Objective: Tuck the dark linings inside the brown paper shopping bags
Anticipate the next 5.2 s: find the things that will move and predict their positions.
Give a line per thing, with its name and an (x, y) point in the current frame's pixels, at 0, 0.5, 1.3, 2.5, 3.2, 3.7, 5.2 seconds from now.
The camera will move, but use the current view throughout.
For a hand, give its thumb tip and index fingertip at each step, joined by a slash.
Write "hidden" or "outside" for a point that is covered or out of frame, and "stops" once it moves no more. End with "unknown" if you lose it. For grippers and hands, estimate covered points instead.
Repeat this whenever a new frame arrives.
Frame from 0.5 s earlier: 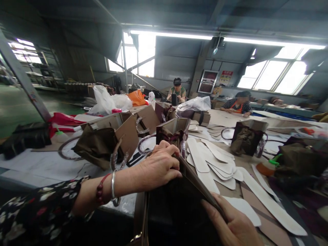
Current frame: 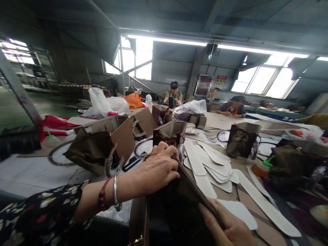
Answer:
brown bag with dark lining: (172, 208) (176, 213) (178, 218) (178, 213) (177, 207) (174, 210) (167, 201)
left hand: (180, 176)/(174, 177) (179, 202)/(172, 202) (186, 196)/(181, 201) (184, 174)/(179, 178) (185, 172)/(181, 175) (186, 171)/(182, 173) (172, 160)/(168, 163)

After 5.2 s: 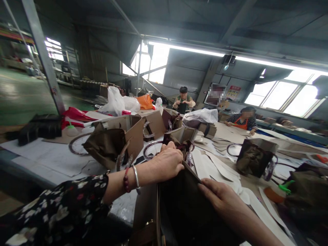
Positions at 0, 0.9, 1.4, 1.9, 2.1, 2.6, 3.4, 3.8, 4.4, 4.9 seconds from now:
brown bag with dark lining: (177, 208) (175, 199) (171, 193) (171, 191) (172, 194) (191, 217) (169, 210) (153, 189) (151, 181) (150, 179)
left hand: (184, 167)/(179, 169) (183, 164)/(179, 167) (179, 161)/(174, 163) (178, 160)/(174, 162) (178, 160)/(173, 162) (180, 234)/(178, 182) (142, 173)/(146, 169) (141, 167)/(145, 163) (141, 164)/(147, 161) (141, 165)/(146, 164)
right hand: (198, 184)/(201, 196) (185, 168)/(187, 176) (184, 165)/(186, 176) (184, 165)/(188, 175) (184, 166)/(189, 176) (185, 165)/(186, 176) (198, 194)/(195, 180) (164, 163)/(160, 162) (159, 167)/(153, 168) (162, 168)/(155, 172)

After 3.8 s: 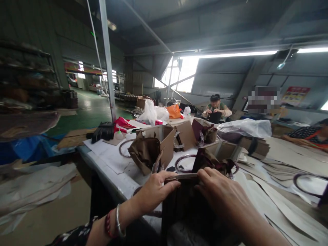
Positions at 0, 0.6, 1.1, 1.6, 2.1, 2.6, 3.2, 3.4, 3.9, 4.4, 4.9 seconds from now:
brown bag with dark lining: (192, 213) (189, 202) (188, 199) (190, 200) (195, 203) (203, 209) (203, 207) (203, 207) (204, 209) (208, 211) (210, 209)
left hand: (179, 184)/(182, 180) (179, 180)/(184, 177) (178, 180)/(183, 181) (182, 181)/(185, 180) (189, 184)/(191, 188) (188, 180)/(186, 191) (190, 184)/(184, 195) (206, 191)/(199, 191) (206, 179)/(204, 187) (208, 183)/(207, 191) (220, 191)/(218, 190)
right hand: (203, 184)/(198, 182) (196, 187)/(189, 187) (200, 189)/(193, 192) (197, 181)/(197, 186) (199, 180)/(198, 185) (213, 181)/(211, 180) (211, 179)/(208, 181) (211, 179)/(208, 181) (230, 186)/(227, 183) (227, 181)/(221, 178) (229, 181)/(225, 182)

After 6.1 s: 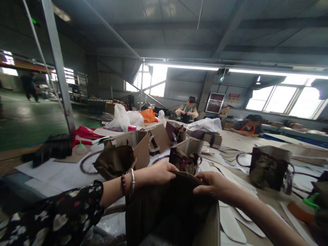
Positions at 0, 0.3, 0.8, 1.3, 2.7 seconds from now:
brown bag with dark lining: (173, 213) (170, 209) (171, 208) (171, 206) (175, 205)
left hand: (174, 178)/(181, 180) (175, 177)/(180, 181) (174, 176)/(179, 180) (174, 176)/(180, 180) (191, 176)/(198, 179)
right hand: (194, 190)/(193, 188) (186, 182)/(185, 181) (184, 181)/(186, 183) (182, 177)/(184, 183) (198, 190)/(199, 189)

